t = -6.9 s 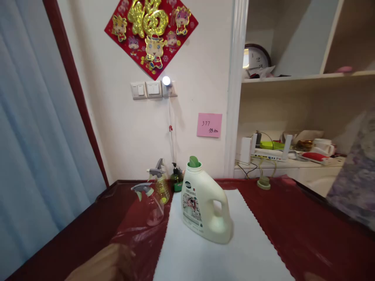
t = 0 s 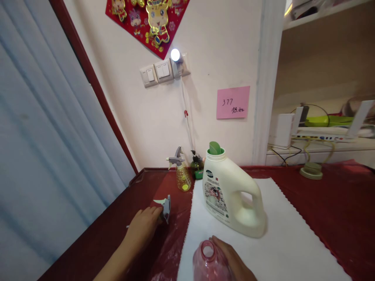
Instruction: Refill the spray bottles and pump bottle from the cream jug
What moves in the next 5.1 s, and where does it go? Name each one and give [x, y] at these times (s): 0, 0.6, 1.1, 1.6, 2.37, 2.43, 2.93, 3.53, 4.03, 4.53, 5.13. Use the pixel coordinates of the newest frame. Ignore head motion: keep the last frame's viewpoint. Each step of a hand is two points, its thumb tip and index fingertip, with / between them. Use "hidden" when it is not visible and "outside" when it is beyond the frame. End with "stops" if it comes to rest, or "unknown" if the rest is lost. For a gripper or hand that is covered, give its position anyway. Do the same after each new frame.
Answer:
cream detergent jug: [228, 192] [228, 192] [228, 192] [229, 191] [292, 200] [291, 204] [286, 205] [280, 199] [282, 193] [281, 191] [281, 190]
pink translucent spray bottle: hidden hidden [205, 234] [203, 213] [214, 201] stops
left hand: [158, 218]/[163, 212] [168, 227]/[171, 209] [208, 237]/[195, 203] [210, 220]/[199, 196] [220, 213]/[209, 189] [219, 213]/[208, 190] [219, 213]/[209, 190] stops

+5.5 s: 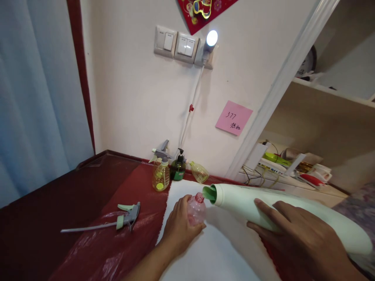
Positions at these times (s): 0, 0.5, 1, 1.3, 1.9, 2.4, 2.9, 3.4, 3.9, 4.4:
cream detergent jug: [275, 212] [279, 212] [282, 213] stops
right hand: [259, 221]/[258, 204] [263, 220]/[261, 205] [264, 221]/[264, 205] stops

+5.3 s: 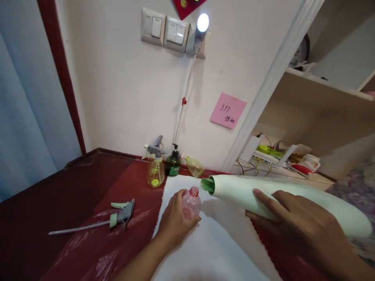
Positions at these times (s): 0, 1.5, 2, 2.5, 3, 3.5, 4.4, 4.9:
cream detergent jug: [275, 201] [276, 201] [277, 200] [277, 200] [276, 200] [269, 204] [228, 182] [229, 183]
left hand: [195, 217]/[186, 192] [195, 217]/[186, 192] [195, 217]/[186, 192] [195, 216]/[186, 192] [195, 216]/[186, 192] [194, 215]/[186, 192] [194, 210]/[183, 188] [194, 209]/[182, 187]
right hand: [259, 211]/[258, 195] [262, 209]/[260, 195] [262, 211]/[260, 195] [263, 210]/[259, 195] [261, 212]/[259, 196] [250, 212]/[255, 196] [241, 173]/[243, 173] [203, 209]/[208, 186]

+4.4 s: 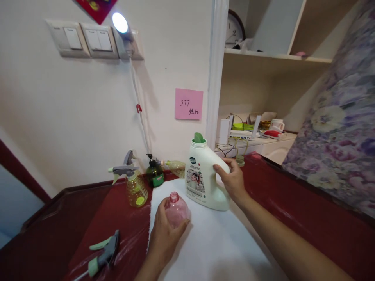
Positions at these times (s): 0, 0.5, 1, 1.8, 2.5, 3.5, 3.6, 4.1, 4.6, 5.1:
pink translucent spray bottle: [177, 212] [176, 212] [175, 217] [176, 217] [175, 213] [178, 215] [178, 215] [176, 215] [179, 214] [182, 219]
grey and mint spray head with tube: [107, 254] [107, 254] [107, 254] [111, 234] [148, 165] [170, 186] [170, 185] [170, 185] [172, 185] [170, 188]
left hand: [183, 218]/[168, 199] [182, 217]/[166, 198] [178, 237]/[167, 201] [104, 250]/[111, 235] [165, 172]/[153, 163] [177, 192]/[173, 187] [177, 194]/[173, 187] [177, 196]/[171, 185] [178, 195]/[175, 193] [177, 195]/[175, 192]
right hand: [213, 164]/[219, 161] [186, 216]/[186, 190] [178, 219]/[177, 196] [177, 219]/[177, 197] [177, 218]/[178, 195] [176, 219]/[177, 194] [176, 219]/[177, 195] [177, 221]/[175, 193] [179, 220]/[181, 197] [176, 183]/[169, 176]

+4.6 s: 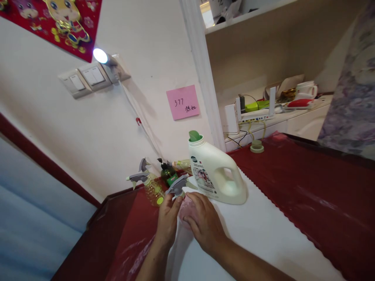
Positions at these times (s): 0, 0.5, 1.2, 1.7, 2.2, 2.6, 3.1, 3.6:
right hand: [190, 216]/[186, 196] [178, 184]/[172, 178] [178, 188]/[174, 182] stops

